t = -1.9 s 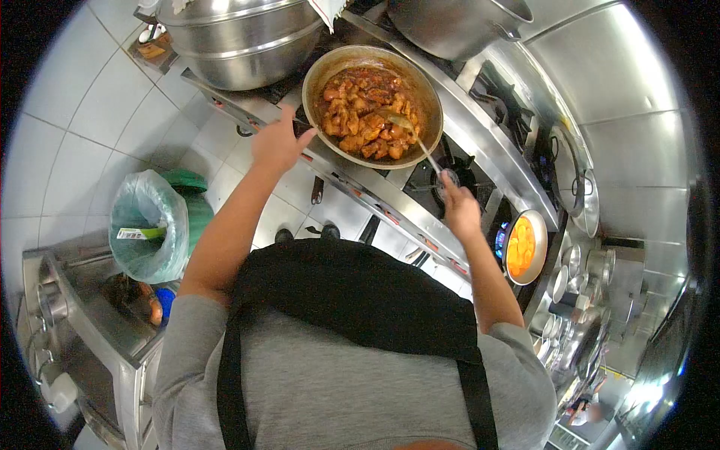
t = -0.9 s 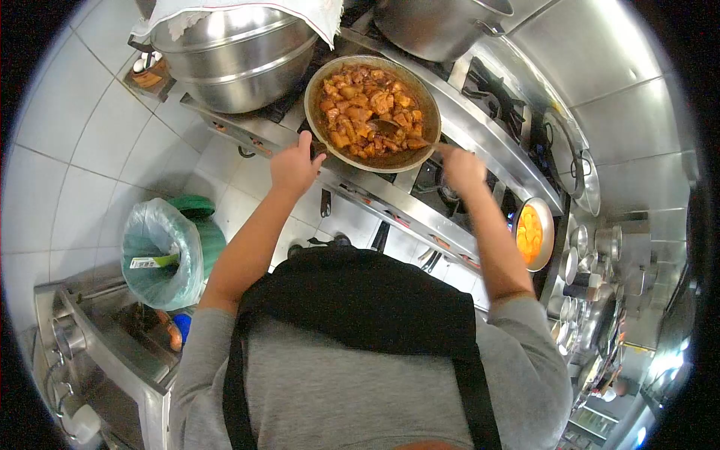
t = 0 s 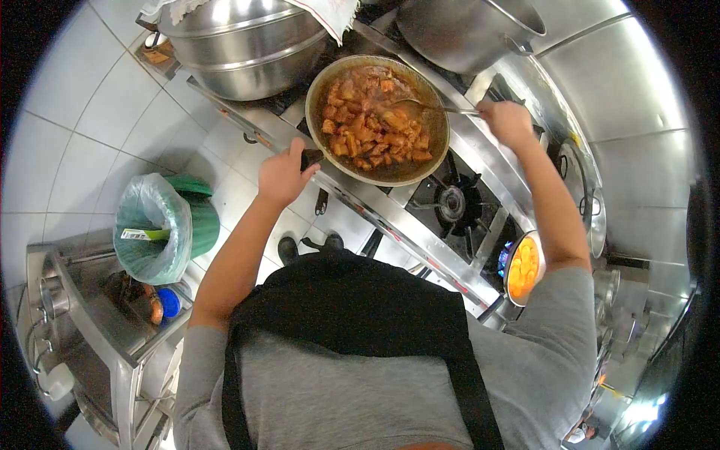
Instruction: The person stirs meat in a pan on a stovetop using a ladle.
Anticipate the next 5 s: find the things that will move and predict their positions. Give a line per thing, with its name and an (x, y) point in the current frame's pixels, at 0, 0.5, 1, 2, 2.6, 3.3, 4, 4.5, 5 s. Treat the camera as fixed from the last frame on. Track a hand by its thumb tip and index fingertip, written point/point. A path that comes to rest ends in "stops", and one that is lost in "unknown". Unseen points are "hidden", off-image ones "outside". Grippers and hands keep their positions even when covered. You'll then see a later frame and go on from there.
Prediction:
long metal ladle: (436, 108) (429, 130) (451, 135) (423, 112) (389, 70) (380, 123) (397, 135) (451, 184) (457, 124)
left hand: (315, 166)/(299, 150) (318, 168)/(301, 152) (320, 168)/(301, 154) (320, 172)/(303, 156) (315, 167)/(298, 149) (315, 166)/(298, 147) (317, 168)/(300, 147) (305, 157)/(289, 138) (295, 154)/(282, 134)
right hand: (485, 116)/(479, 111) (441, 136)/(444, 134) (489, 131)/(492, 128) (457, 128)/(457, 121) (413, 78)/(420, 76) (413, 139)/(412, 135) (431, 155)/(419, 139) (478, 215)/(476, 199) (501, 155)/(491, 146)

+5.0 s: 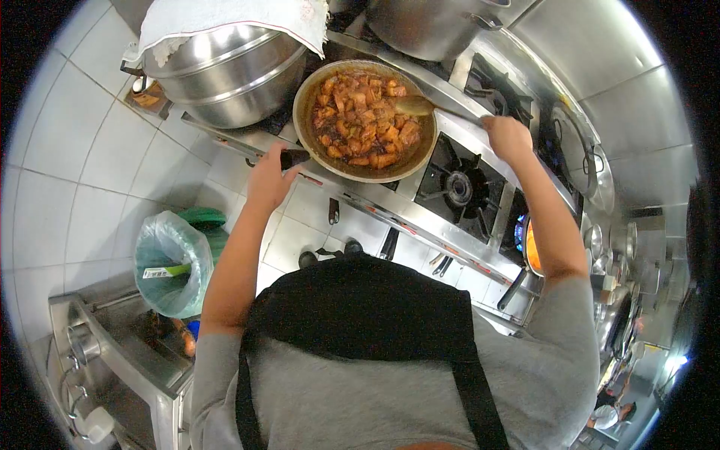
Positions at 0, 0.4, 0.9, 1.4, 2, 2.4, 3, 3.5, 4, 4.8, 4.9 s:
long metal ladle: (444, 110) (413, 117) (418, 74) (400, 91) (398, 97) (425, 180) (440, 92) (417, 113) (413, 153) (365, 166) (352, 168)
frying pan of meat: (366, 121) (365, 117) (365, 119) (363, 119) (358, 125) (353, 128) (351, 125) (359, 123) (364, 129) stops
left hand: (299, 167)/(284, 150) (297, 164)/(283, 147) (293, 163)/(278, 146) (293, 162)/(278, 147) (298, 161)/(278, 148) (303, 156)/(284, 151) (303, 166)/(284, 155) (305, 167)/(286, 155) (320, 176)/(298, 163) (325, 181)/(304, 166) (325, 181)/(305, 166)
right hand: (492, 130)/(481, 124) (429, 120)/(426, 115) (460, 75)/(455, 72) (435, 85)/(428, 81) (439, 99)/(432, 96) (463, 203)/(457, 192) (478, 105)/(469, 98) (437, 121)/(427, 108) (443, 204)/(441, 184) (405, 196)/(392, 173) (380, 182)/(368, 167)

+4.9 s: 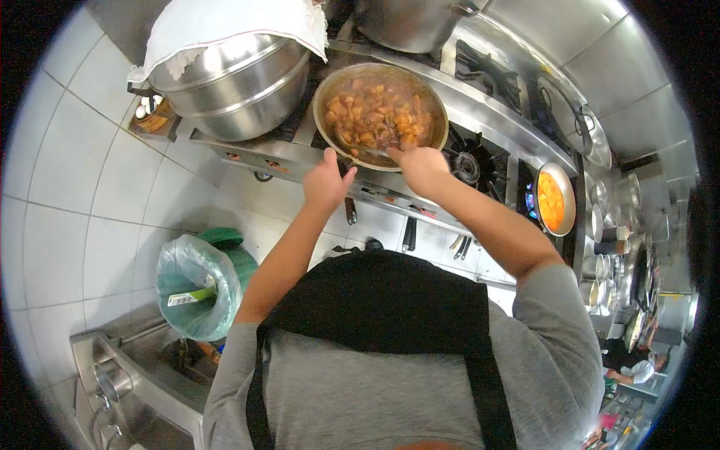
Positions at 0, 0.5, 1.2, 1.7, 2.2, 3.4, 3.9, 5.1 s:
long metal ladle: (378, 153) (391, 106) (454, 134) (430, 143) (439, 70) (427, 112) (440, 96) (396, 105)
frying pan of meat: (380, 117) (380, 117) (393, 117) (399, 119) (389, 110) (381, 111) (376, 115) (375, 118)
left hand: (354, 170)/(333, 158) (355, 170)/(333, 158) (349, 164)/(327, 154) (348, 166)/(328, 154) (334, 161)/(316, 150) (341, 162)/(321, 151) (347, 166)/(327, 156) (354, 170)/(335, 157)
right hand: (406, 162)/(392, 151) (423, 117)/(423, 116) (490, 155)/(482, 144) (448, 157)/(442, 152) (473, 71)/(468, 70) (438, 118)/(438, 111) (479, 98)/(471, 92) (427, 110)/(414, 104)

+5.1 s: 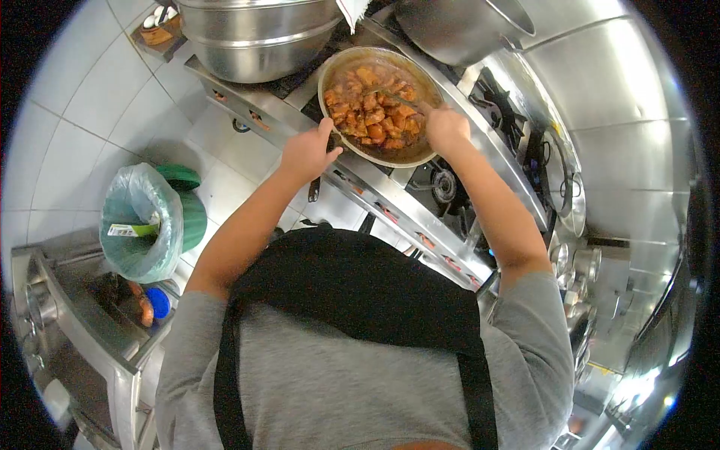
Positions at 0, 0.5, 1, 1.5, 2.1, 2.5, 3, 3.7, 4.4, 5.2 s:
long metal ladle: (407, 102) (404, 119) (403, 134) (412, 145) (392, 147) (459, 101) (419, 90) (424, 106) (411, 145) (446, 165)
frying pan of meat: (381, 107) (389, 108) (397, 108) (398, 108) (398, 107) (392, 100) (393, 96) (391, 104) (384, 115) (384, 110)
left hand: (340, 151)/(326, 130) (338, 149)/(323, 130) (335, 142)/(316, 121) (332, 142)/(317, 121) (328, 138)/(316, 117) (310, 115)/(300, 96) (309, 109)/(301, 91) (320, 127)/(303, 109) (343, 151)/(325, 134) (325, 137)/(312, 116)
right hand: (436, 119)/(425, 109) (437, 146)/(426, 132) (438, 157)/(430, 140) (436, 175)/(432, 169) (422, 185)/(416, 178) (484, 129)/(478, 115) (439, 98)/(433, 90) (439, 111)/(434, 104) (429, 195)/(430, 178) (467, 200)/(465, 188)

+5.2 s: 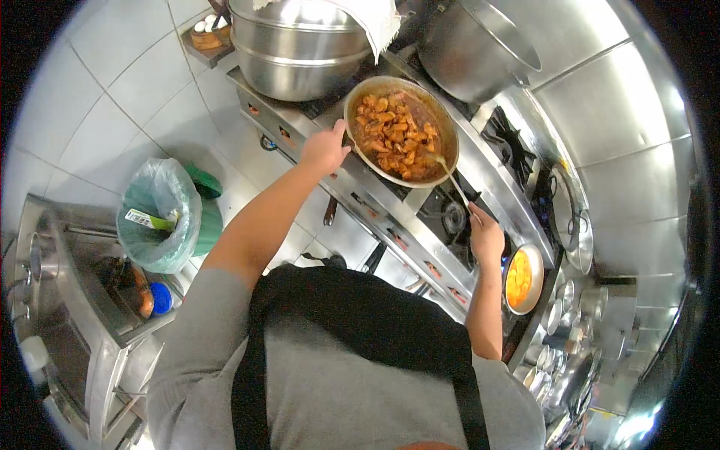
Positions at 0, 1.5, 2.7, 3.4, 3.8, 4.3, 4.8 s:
long metal ladle: (454, 183) (411, 112) hidden hidden hidden hidden hidden
left hand: (348, 150)/(339, 130) (306, 389)/(297, 390) (319, 411)/(310, 411) (318, 405)/(313, 406) (316, 399)/(315, 399) (311, 379)/(301, 377) (287, 393)/(273, 391)
right hand: (473, 216)/(472, 206) (453, 163)/(447, 151) (402, 143)/(406, 148) (408, 127)/(391, 126) (386, 114)/(387, 114) (414, 121)/(412, 121) (400, 121)/(392, 121)

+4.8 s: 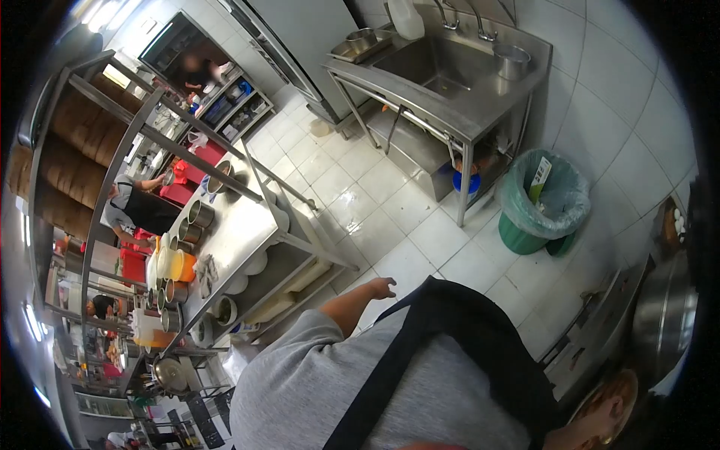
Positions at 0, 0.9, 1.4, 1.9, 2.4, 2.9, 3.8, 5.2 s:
long metal ladle: hidden hidden outside (597, 443) outside outside outside (574, 440)
frying pan of meat: (603, 411) (603, 411) (603, 411) (603, 426) (601, 427) (604, 421) stops
left hand: (394, 297)/(395, 283) (406, 275)/(400, 270) (584, 356)/(601, 337) (611, 378)/(621, 367) (610, 382)/(618, 365) (611, 382)/(618, 366) (608, 384)/(617, 370) (602, 389)/(612, 375)
right hand: (616, 415)/(618, 408) (597, 427)/(596, 421) outside outside unknown

